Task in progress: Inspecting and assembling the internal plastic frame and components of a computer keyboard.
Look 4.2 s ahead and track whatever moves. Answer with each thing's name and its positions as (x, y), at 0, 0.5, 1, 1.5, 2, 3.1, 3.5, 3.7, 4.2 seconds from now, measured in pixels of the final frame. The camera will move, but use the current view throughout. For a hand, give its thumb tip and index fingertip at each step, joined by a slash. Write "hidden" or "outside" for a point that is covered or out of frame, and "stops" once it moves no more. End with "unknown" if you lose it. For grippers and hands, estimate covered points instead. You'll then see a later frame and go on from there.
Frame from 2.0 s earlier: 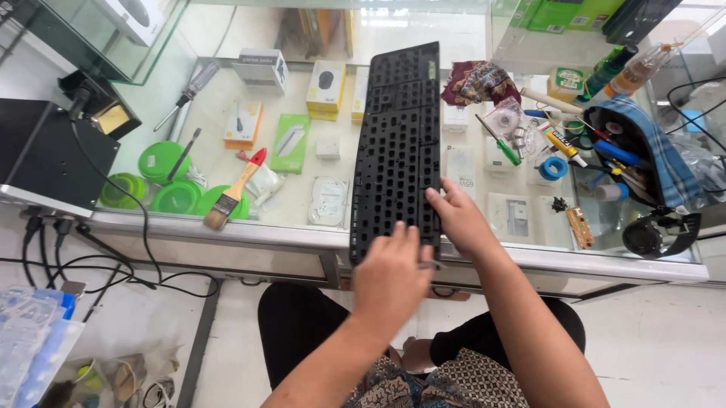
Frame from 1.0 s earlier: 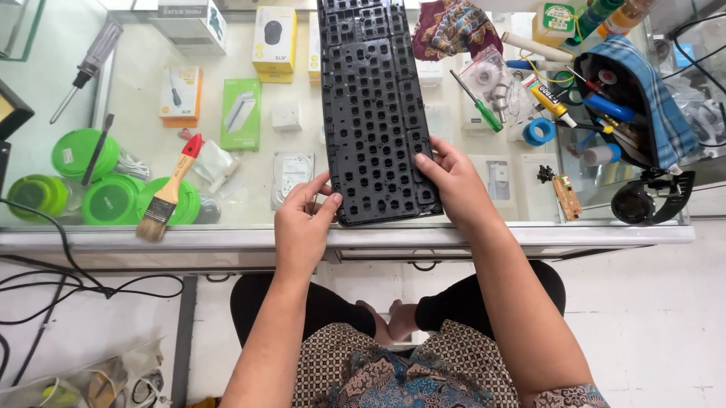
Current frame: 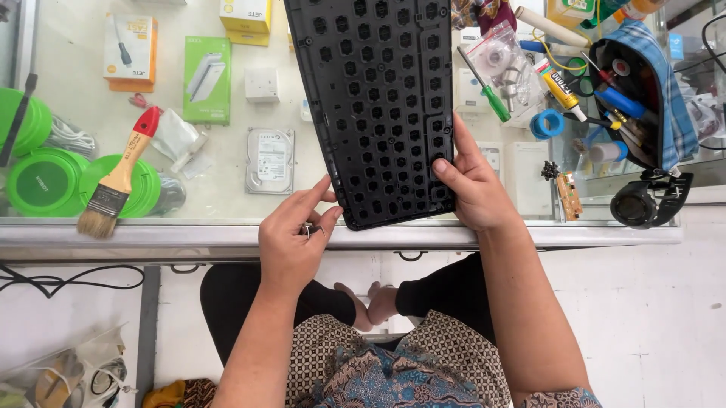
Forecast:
black plastic keyboard frame: (378, 79) (377, 81) (361, 89) (353, 93) (349, 103) stops
curved metal tweezers: (306, 229) (307, 228) (349, 225) (388, 221) (382, 227) (410, 227) stops
left hand: (336, 209)/(328, 179) (337, 208)/(330, 181) (370, 221)/(351, 204) (388, 228)/(385, 217) (377, 233)/(377, 223) (404, 237)/(406, 223) stops
right hand: (447, 161)/(457, 113) (443, 159)/(451, 110) (435, 155)/(431, 114) (423, 159)/(412, 133) (428, 198)/(413, 173) (437, 193)/(421, 172) (434, 195)/(417, 177) stops

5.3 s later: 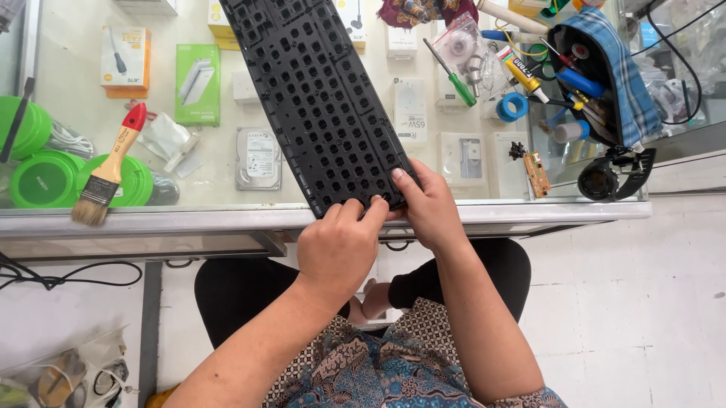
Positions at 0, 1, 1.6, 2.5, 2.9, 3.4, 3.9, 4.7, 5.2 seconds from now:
curved metal tweezers: hidden hidden (375, 197) (365, 205) (362, 203) (362, 205) hidden hidden hidden
left hand: (369, 212)/(378, 206) (367, 213)/(377, 202) (357, 203)/(372, 189) (365, 210)/(374, 196) stops

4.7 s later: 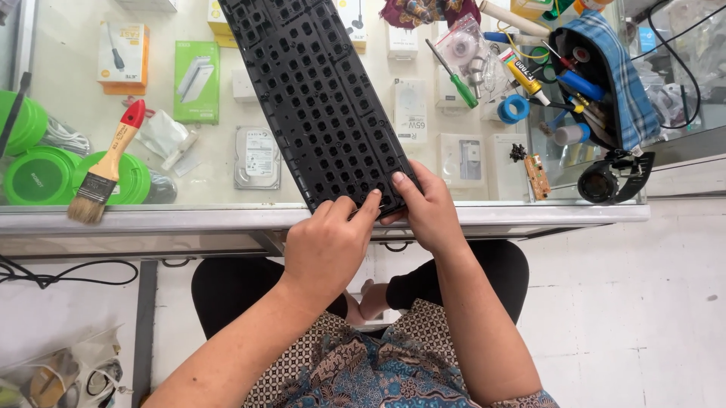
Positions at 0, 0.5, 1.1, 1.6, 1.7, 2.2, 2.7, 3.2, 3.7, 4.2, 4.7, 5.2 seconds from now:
black plastic keyboard frame: (309, 83) (308, 83) (306, 86) (308, 88) (299, 79) (299, 69) (303, 84) stops
curved metal tweezers: hidden hidden hidden (353, 206) (330, 203) (310, 212) (350, 203) (355, 200) (359, 201) (354, 202) (347, 203) (341, 204)
left hand: (364, 214)/(375, 198) (365, 213)/(377, 197) (368, 212)/(376, 202) (346, 215)/(348, 197) (328, 217)/(328, 197) (311, 215)/(312, 197) (351, 209)/(351, 195) (349, 209)/(353, 196) (353, 211)/(357, 197) (353, 213)/(361, 198) (353, 214)/(363, 199) (339, 215)/(339, 197)
right hand: (395, 172)/(381, 163) (395, 173)/(382, 165) (395, 173)/(382, 167) (387, 168)/(375, 167) (388, 161)/(379, 161) (398, 142)/(394, 136) (380, 170)/(378, 162) (391, 174)/(380, 159) (392, 176)/(383, 162) (387, 173)/(379, 161) (386, 172)/(384, 162) (377, 164)/(374, 162)

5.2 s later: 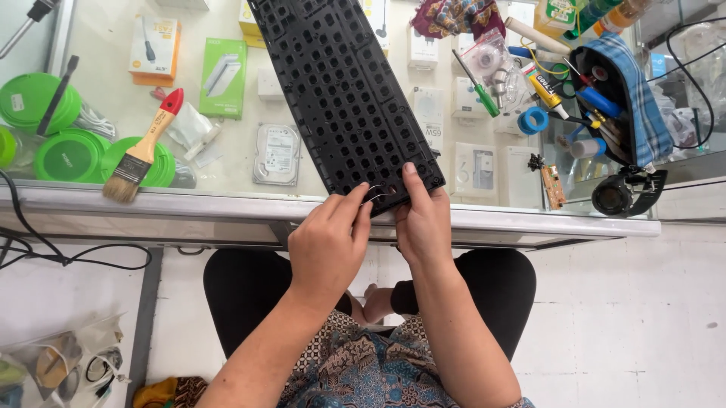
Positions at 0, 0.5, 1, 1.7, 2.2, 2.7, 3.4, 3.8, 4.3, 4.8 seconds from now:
black plastic keyboard frame: (340, 79) (329, 67) (331, 74) stops
curved metal tweezers: (371, 194) (351, 202) (352, 191) (366, 193) (372, 189) stops
left hand: (368, 204)/(369, 186) (353, 209)/(354, 192) (351, 196)/(351, 182) (363, 202)/(362, 190) (368, 197)/(369, 185) (370, 199)/(372, 185) (373, 199)/(376, 183) (366, 190)/(372, 176) (364, 191)/(370, 185) (367, 195)/(373, 192)
right hand: (407, 158)/(402, 156) (401, 139)/(410, 138) (425, 149)/(422, 126) (402, 164)/(405, 150) (400, 164)/(402, 149) stops

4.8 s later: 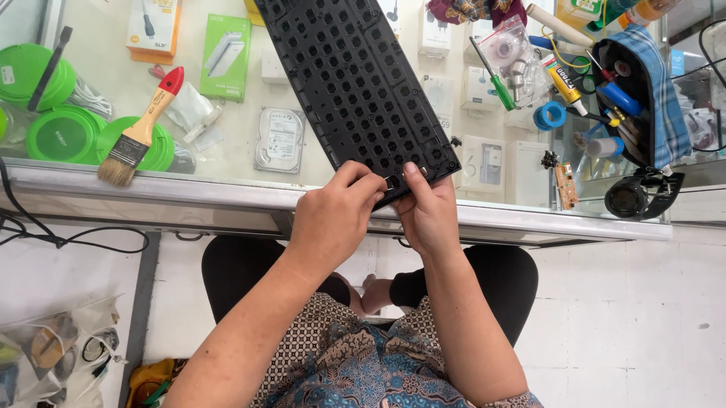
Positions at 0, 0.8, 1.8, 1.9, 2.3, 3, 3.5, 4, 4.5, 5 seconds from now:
black plastic keyboard frame: (347, 68) (345, 69) (317, 49) (312, 44) (309, 44) (308, 46) (313, 42) (315, 38) (314, 37) (305, 38)
curved metal tweezers: (386, 185) (388, 186) (350, 180) (343, 178) (334, 169) (335, 172) (344, 175) (343, 170) (341, 174) (339, 174)
small black keycap: hidden hidden hidden hidden hidden (451, 132) (451, 132) (462, 133) (464, 129) (436, 141)
left hand: (377, 193)/(383, 190) (374, 194)/(382, 187) (350, 188)/(347, 164) (344, 183)/(342, 163) (338, 173)/(331, 153) (339, 176)/(332, 161) (348, 181)/(339, 169) stops
right hand: (408, 159)/(415, 145) (409, 161)/(414, 146) (388, 150)/(389, 144) (447, 146)/(426, 133) (400, 143)/(407, 119) (465, 133)/(468, 89) (464, 156)/(467, 141) (452, 139)/(463, 122) (470, 136)/(470, 123) (478, 134)/(475, 122)

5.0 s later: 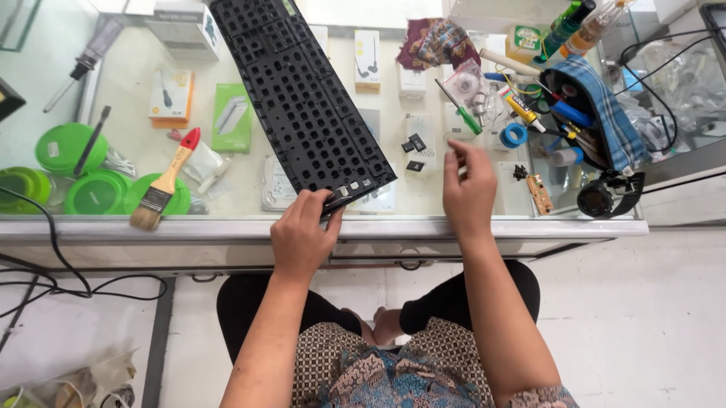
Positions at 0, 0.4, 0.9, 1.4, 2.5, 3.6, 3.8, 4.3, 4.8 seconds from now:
black plastic keyboard frame: (297, 96) (307, 120) (306, 121) (313, 120) (308, 122) stops
curved metal tweezers: (334, 202) (354, 232) (308, 212) (331, 210) (343, 217) stops
left hand: (342, 208)/(331, 198) (356, 236)/(350, 230) (302, 225)/(315, 221) (325, 220)/(337, 217) (341, 226)/(339, 216) (340, 228)/(342, 213) (342, 228)/(343, 214) (340, 228)/(341, 213) (337, 230)/(343, 222)
right hand: (448, 157)/(444, 147) (406, 180)/(387, 162) (412, 176)/(390, 153) (373, 191)/(359, 177) (370, 193)/(365, 176) stops

